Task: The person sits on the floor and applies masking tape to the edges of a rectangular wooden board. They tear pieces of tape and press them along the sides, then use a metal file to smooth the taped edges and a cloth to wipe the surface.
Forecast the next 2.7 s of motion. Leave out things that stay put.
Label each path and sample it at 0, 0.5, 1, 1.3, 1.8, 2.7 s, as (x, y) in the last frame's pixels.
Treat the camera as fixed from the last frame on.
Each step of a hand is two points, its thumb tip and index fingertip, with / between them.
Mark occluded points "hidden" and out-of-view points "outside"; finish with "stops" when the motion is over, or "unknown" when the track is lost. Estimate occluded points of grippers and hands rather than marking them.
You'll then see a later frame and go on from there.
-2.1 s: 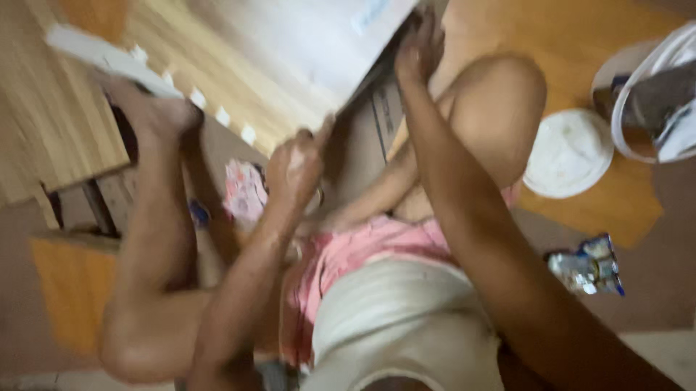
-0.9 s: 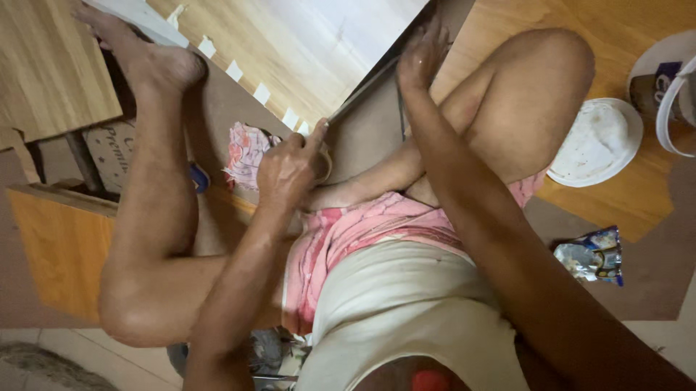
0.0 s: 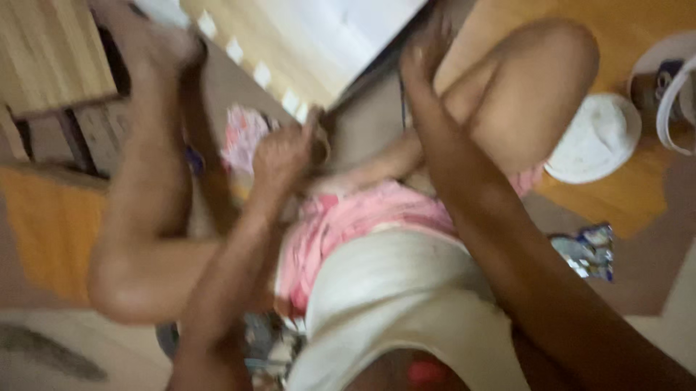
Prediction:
rectangular wooden board with barcode sticker: (294, 38) outside outside outside outside outside
flat metal file: (357, 92) (367, 107) (390, 85) (427, 4) outside outside
left hand: (304, 140)/(314, 111) (324, 161)/(321, 140) (340, 94)/(348, 83) outside outside outside
right hand: (424, 31)/(440, 15) (427, 26)/outside outside outside outside outside

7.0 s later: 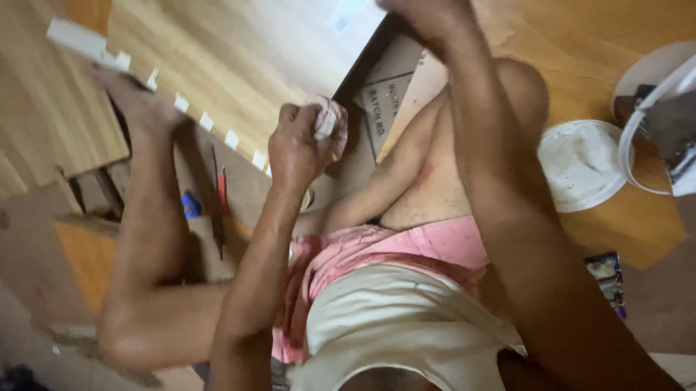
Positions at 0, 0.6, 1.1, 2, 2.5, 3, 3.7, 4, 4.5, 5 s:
rectangular wooden board with barcode sticker: (239, 49) (235, 42) (243, 89) (236, 148) (168, 139) stops
pink patterned cloth: (328, 125) (389, 38) (361, 90) (321, 137) stops
roll of masking tape: (307, 198) (307, 198) (307, 198) (307, 198) (306, 190) (285, 191) (240, 149) (242, 146) (255, 157) (262, 145)
left hand: (330, 129)/(320, 109) (392, 64)/(379, 40) (405, 91)/(409, 67) (182, 176)/(181, 179) (310, 216)/(303, 212) (285, 230)/(278, 226) (215, 177)/(220, 179) (209, 166)/(223, 171) (208, 182)/(219, 178) (225, 169)/(232, 168)
right hand: outside outside outside (333, 78)/(331, 45) (306, 184)/(288, 173) (284, 223)/(264, 213) (196, 183)/(193, 181) (187, 176)/(185, 174) (181, 187)/(171, 182) (209, 203)/(184, 200)

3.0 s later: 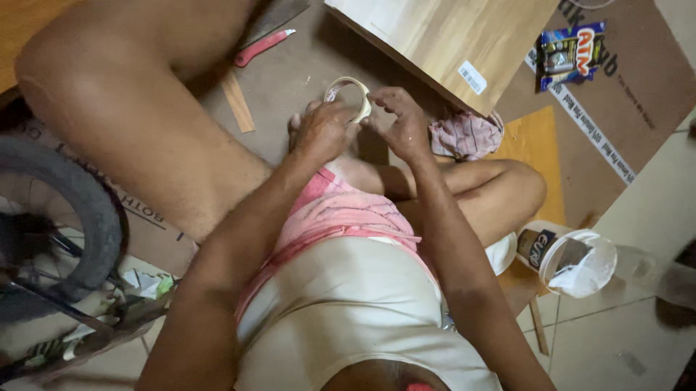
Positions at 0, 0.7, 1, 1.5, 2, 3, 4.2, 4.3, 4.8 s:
roll of masking tape: (347, 99) (348, 27) (346, 26) (351, 48) (352, 48) (383, 54) (387, 80) stops
left hand: (357, 126)/(356, 117) (352, 17)/(341, 21) (353, 3)/(344, 21) (347, 11)/(347, 21) (345, 22)/(346, 29) (378, 57)/(376, 32) (388, 53)/(388, 68) (387, 51)/(386, 67) (386, 51)/(388, 61)
right hand: (368, 122)/(372, 98) (362, 0)/outside outside outside (342, 25)/outside (382, 38)/(392, 4) (399, 28)/(425, 7) (396, 27)/(421, 6) (393, 43)/(400, 11)

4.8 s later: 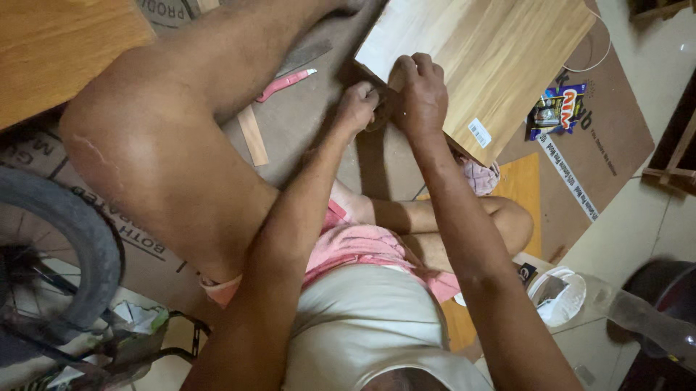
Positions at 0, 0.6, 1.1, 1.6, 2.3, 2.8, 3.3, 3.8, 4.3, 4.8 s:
roll of masking tape: (375, 109) (368, 116) (397, 113) (404, 131) (393, 139) (382, 149) (388, 140) (418, 157) (419, 159) (416, 166)
left hand: (378, 88)/(379, 98) (369, 107)/(369, 95) (399, 120)/(387, 93) (409, 119)/(408, 123) (400, 123)/(398, 128) (387, 117)/(395, 122) (393, 145)/(394, 130) (420, 167)/(416, 147) (423, 160)/(422, 148) (429, 154)/(423, 152)
right hand: (390, 89)/(400, 63) (387, 87)/(396, 56) (414, 107)/(416, 107) (424, 104)/(452, 102) (416, 122)/(437, 103) (412, 108)/(420, 102) (425, 141)/(441, 118) (448, 152)/(450, 153) (450, 163)/(458, 150) (447, 146)/(455, 140)

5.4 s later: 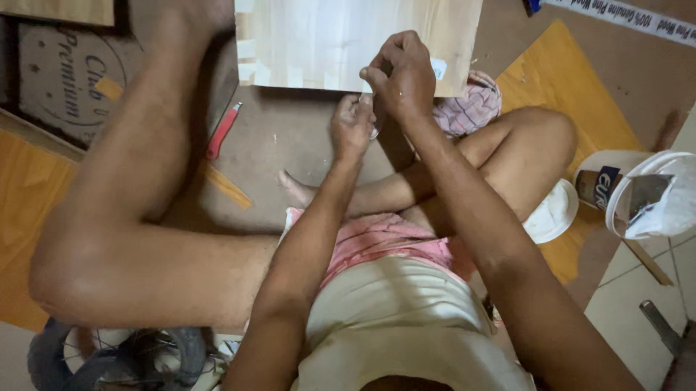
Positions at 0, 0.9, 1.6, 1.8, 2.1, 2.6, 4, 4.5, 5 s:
rectangular wooden board with barcode sticker: (353, 27) (353, 27) (353, 27) (353, 27) (369, 15) (346, 42) stops
roll of masking tape: (370, 119) (375, 119) (361, 143) (366, 134) (366, 131) (374, 141) (365, 128) (374, 137) (355, 147)
left hand: (369, 99)/(370, 104) (365, 101)/(371, 107) (362, 130)/(364, 121) (368, 138)/(365, 120) (369, 132)/(365, 110) (379, 142)/(377, 111) (365, 114)/(367, 120) (361, 109)/(366, 114) (355, 133)/(359, 126)
right hand: (366, 77)/(380, 73) (370, 93)/(375, 85) (388, 108)/(383, 84) (472, 80)/(508, 61) (450, 99)/(469, 76) (380, 126)/(386, 121) (369, 115)/(378, 91) (373, 103)/(375, 93) (377, 120)/(377, 91)

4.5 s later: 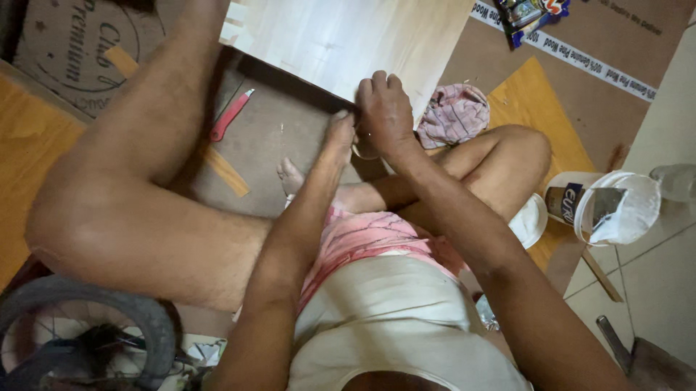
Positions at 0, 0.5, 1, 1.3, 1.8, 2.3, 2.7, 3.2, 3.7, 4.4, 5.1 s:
rectangular wooden board with barcode sticker: (343, 38) (343, 38) (343, 38) (343, 38) (343, 38) (343, 38) (343, 38) (343, 38) (343, 38) outside outside
roll of masking tape: (365, 139) (347, 145) (389, 157) (391, 146) (393, 157) (391, 157) (383, 155) (383, 159) (367, 166) stops
left hand: (354, 112)/(359, 117) (348, 131)/(351, 126) (389, 162)/(394, 135) (397, 144)/(395, 142) (399, 140)/(395, 146) (398, 133)/(392, 137) (385, 136)/(387, 143) (380, 136)/(382, 140) (436, 95)/(437, 85) outside outside
right hand: (366, 103)/(369, 93) (369, 120)/(371, 91) (399, 149)/(404, 146) (408, 135)/(416, 136) (408, 123)/(441, 94) (415, 111)/(450, 87) (410, 139)/(420, 131) (412, 130)/(416, 127) (465, 76)/(486, 55) (466, 56)/(479, 38) (461, 55)/(476, 38)

